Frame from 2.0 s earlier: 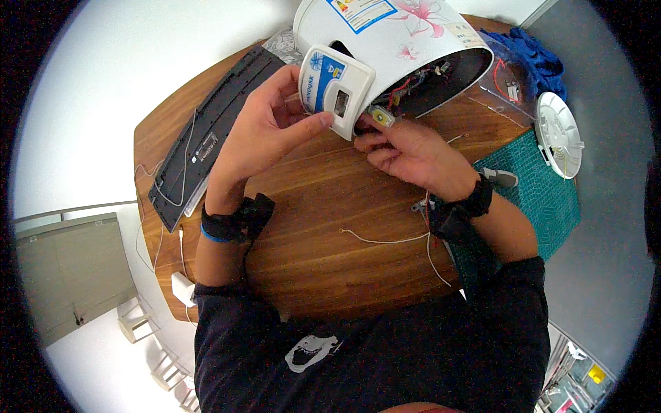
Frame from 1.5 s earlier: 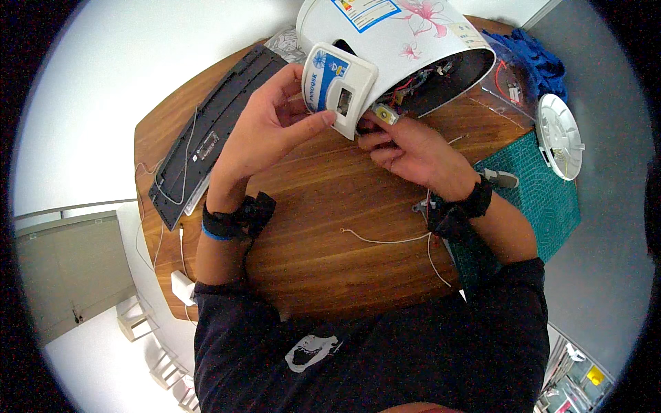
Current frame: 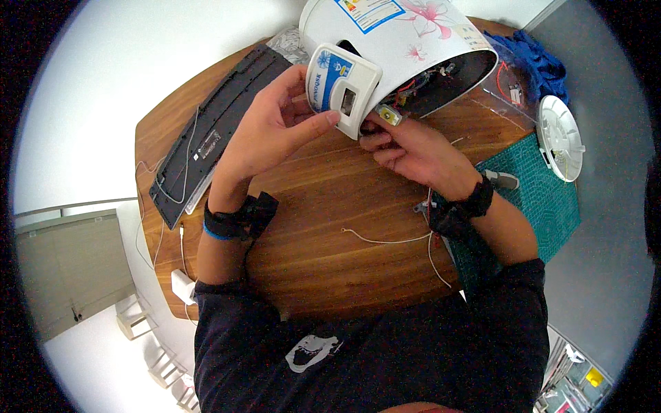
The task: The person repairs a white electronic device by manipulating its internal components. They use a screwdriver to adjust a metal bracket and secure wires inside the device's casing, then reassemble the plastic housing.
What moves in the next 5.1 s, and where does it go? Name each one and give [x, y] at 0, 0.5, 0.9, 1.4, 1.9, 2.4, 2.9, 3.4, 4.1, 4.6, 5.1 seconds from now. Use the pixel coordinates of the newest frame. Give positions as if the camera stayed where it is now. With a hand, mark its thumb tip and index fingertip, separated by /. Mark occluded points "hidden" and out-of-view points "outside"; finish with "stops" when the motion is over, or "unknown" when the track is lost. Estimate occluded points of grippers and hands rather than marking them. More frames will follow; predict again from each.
left hand: [337, 118]/[333, 82] [337, 116]/[336, 79] [337, 117]/[334, 81] [340, 116]/[336, 83] [339, 116]/[334, 85] [341, 116]/[337, 79] [339, 116]/[335, 76] [334, 114]/[330, 78] [327, 110]/[308, 67] [335, 120]/[309, 67] [342, 140]/[309, 57]
right hand: [372, 110]/[359, 116] [375, 110]/[363, 113] [377, 114]/[359, 112] [378, 114]/[362, 110] [376, 118]/[359, 113] [380, 116]/[360, 112] [374, 117]/[358, 111] [370, 112]/[355, 109] [370, 114]/[358, 114] [374, 126]/[357, 123] [457, 129]/[448, 120]

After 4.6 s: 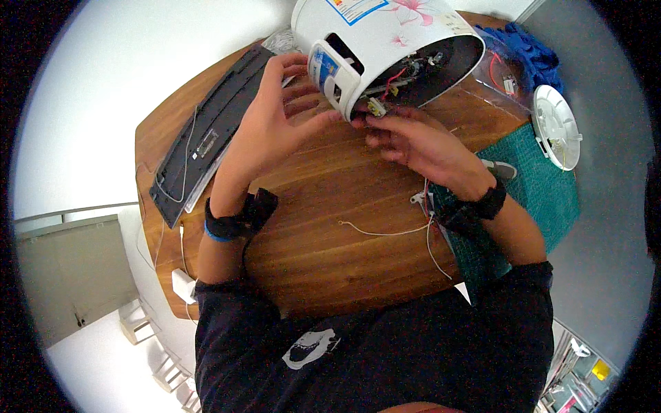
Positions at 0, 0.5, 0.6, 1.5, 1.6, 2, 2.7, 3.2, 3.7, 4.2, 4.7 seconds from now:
white floral rice cooker with control panel: [387, 46] [389, 54] [395, 54] [391, 62] [389, 61] [388, 66] [381, 68] [359, 32] [368, 39] [374, 51] [382, 52]
gray and white screwdriver: [485, 166] [485, 166] [485, 166] [471, 150] [451, 144] [460, 111] [475, 42] [455, 18] [404, 72] [395, 78] [385, 69]
left hand: [335, 112]/[308, 63] [343, 131]/[309, 52] [343, 129]/[310, 50] [339, 113]/[301, 44] [329, 111]/[298, 44] [317, 112]/[298, 48] [301, 102]/[300, 52] [284, 63]/[279, 46] [294, 69]/[283, 38] [302, 72]/[285, 15] [302, 87]/[291, 40]
right hand: [373, 118]/[357, 115] [454, 119]/[445, 110] [476, 111]/[470, 103] [479, 160]/[476, 143] [458, 154]/[457, 134] [453, 107]/[454, 88] [481, 48]/[459, 12] [443, 28]/[453, 3] [437, 101]/[433, 73] [439, 94]/[423, 66] [437, 86]/[422, 59]

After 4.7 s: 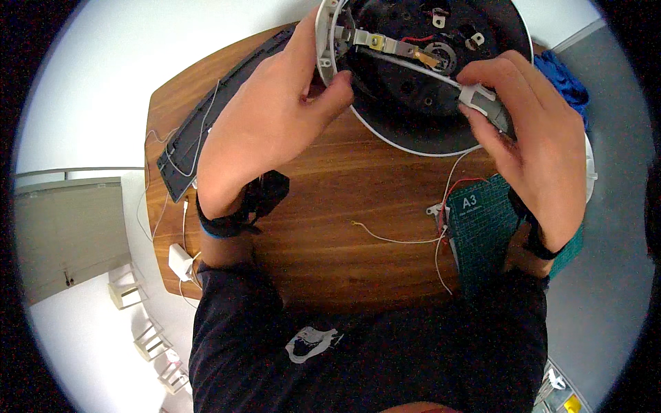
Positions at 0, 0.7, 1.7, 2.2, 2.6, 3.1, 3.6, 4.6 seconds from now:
white floral rice cooker with control panel: [432, 60] [428, 61] [420, 58] stops
gray and white screwdriver: [454, 87] [445, 88] [438, 76] [440, 74] [441, 76] [435, 74] [439, 72] [442, 71]
left hand: [344, 79]/[339, 28] [347, 74]/[340, 27] [339, 75]/[331, 26] [337, 74]/[330, 29] [337, 72]/[331, 34] [339, 70]/[327, 17] [335, 67]/[333, 28] [334, 67]/[335, 29]
right hand: [481, 107]/[475, 79] [475, 111]/[463, 80] [465, 96]/[465, 66] [462, 93]/[466, 64] [469, 97]/[466, 69] [461, 93]/[459, 70] [457, 90]/[462, 61] [459, 87]/[462, 58]

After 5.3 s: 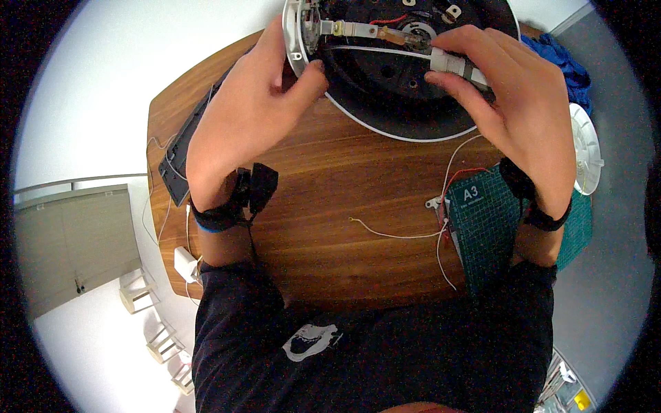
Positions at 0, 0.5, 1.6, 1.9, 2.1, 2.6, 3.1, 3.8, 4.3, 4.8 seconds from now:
white floral rice cooker with control panel: [407, 44] [408, 45] [421, 56] [418, 53] [419, 53] [421, 56] [417, 49] [419, 55] [421, 49] [422, 49]
gray and white screwdriver: [427, 58] [426, 64] [440, 71] [436, 68] [435, 69] [437, 59] [436, 63] [430, 68] [442, 62] [442, 67]
left hand: [316, 64]/[316, 29] [317, 68]/[317, 34] [328, 72]/[326, 30] [322, 69]/[322, 35] [322, 69]/[322, 35] [329, 72]/[320, 36] [325, 67]/[319, 33] [325, 65]/[328, 30] [328, 65]/[330, 31] [328, 68]/[325, 35]
right hand: [443, 77]/[445, 45] [436, 78]/[435, 50] [452, 89]/[450, 55] [454, 84]/[454, 52] [461, 89]/[468, 56] [450, 73]/[452, 45] [456, 85]/[462, 57] [454, 86]/[451, 53] [468, 90]/[477, 61] [465, 88]/[463, 53]

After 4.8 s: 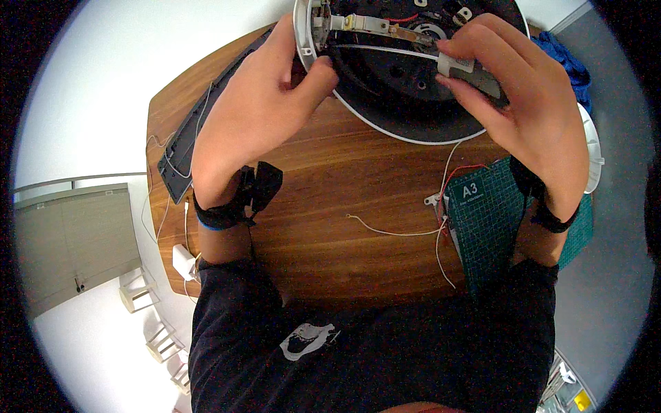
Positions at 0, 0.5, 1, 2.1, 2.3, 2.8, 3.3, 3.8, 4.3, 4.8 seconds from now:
gray and white screwdriver: [435, 60] [433, 63] [435, 63] [433, 50] [434, 49] [439, 52] [436, 51] [428, 50] [444, 67] [447, 66]
left hand: [322, 64]/[320, 32] [323, 63]/[322, 25] [327, 62]/[325, 21] [323, 62]/[324, 34] [326, 64]/[326, 33] [330, 65]/[320, 33] [328, 62]/[322, 30] [327, 64]/[319, 35] [334, 62]/[338, 24] [331, 63]/[333, 24]
right hand: [459, 81]/[456, 45] [457, 83]/[455, 48] [461, 87]/[455, 48] [465, 73]/[470, 44] [465, 77]/[471, 43] [467, 80]/[469, 43] [471, 77]/[474, 48] [459, 66]/[447, 31] [464, 86]/[457, 49] [469, 85]/[462, 51]

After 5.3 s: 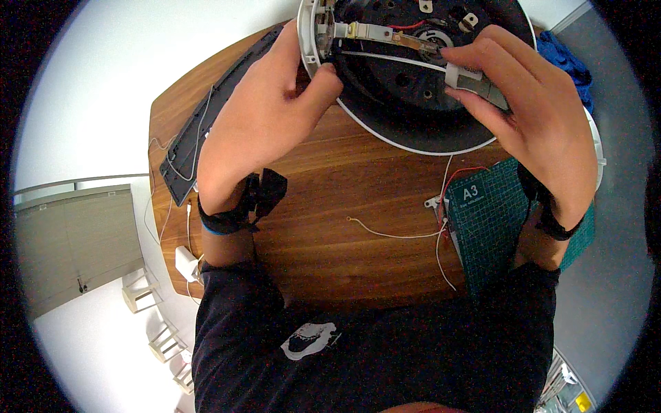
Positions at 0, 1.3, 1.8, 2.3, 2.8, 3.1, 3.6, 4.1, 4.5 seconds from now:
white floral rice cooker with control panel: [422, 54] [425, 52] [427, 53] [432, 53] [434, 53] [424, 43] [419, 44] [428, 45] [374, 29]
gray and white screwdriver: [442, 71] [439, 67] [442, 68] [447, 65] [479, 114] [410, 204] [374, 184] [377, 188] [377, 188]
left hand: [328, 67]/[332, 28] [336, 65]/[331, 36] [329, 66]/[331, 33] [334, 64]/[335, 31] [333, 66]/[342, 23] [318, 59]/[325, 10] [324, 60]/[331, 21] [334, 58]/[342, 2] [279, 53]/outside
right hand: [468, 95]/[459, 53] [467, 90]/[453, 52] [457, 88]/[454, 51] [468, 87]/[459, 48] [488, 136]/[486, 104] [444, 209]/[428, 193] [394, 192]/[380, 179] [514, 44]/[518, 12] [446, 45]/[449, 2]

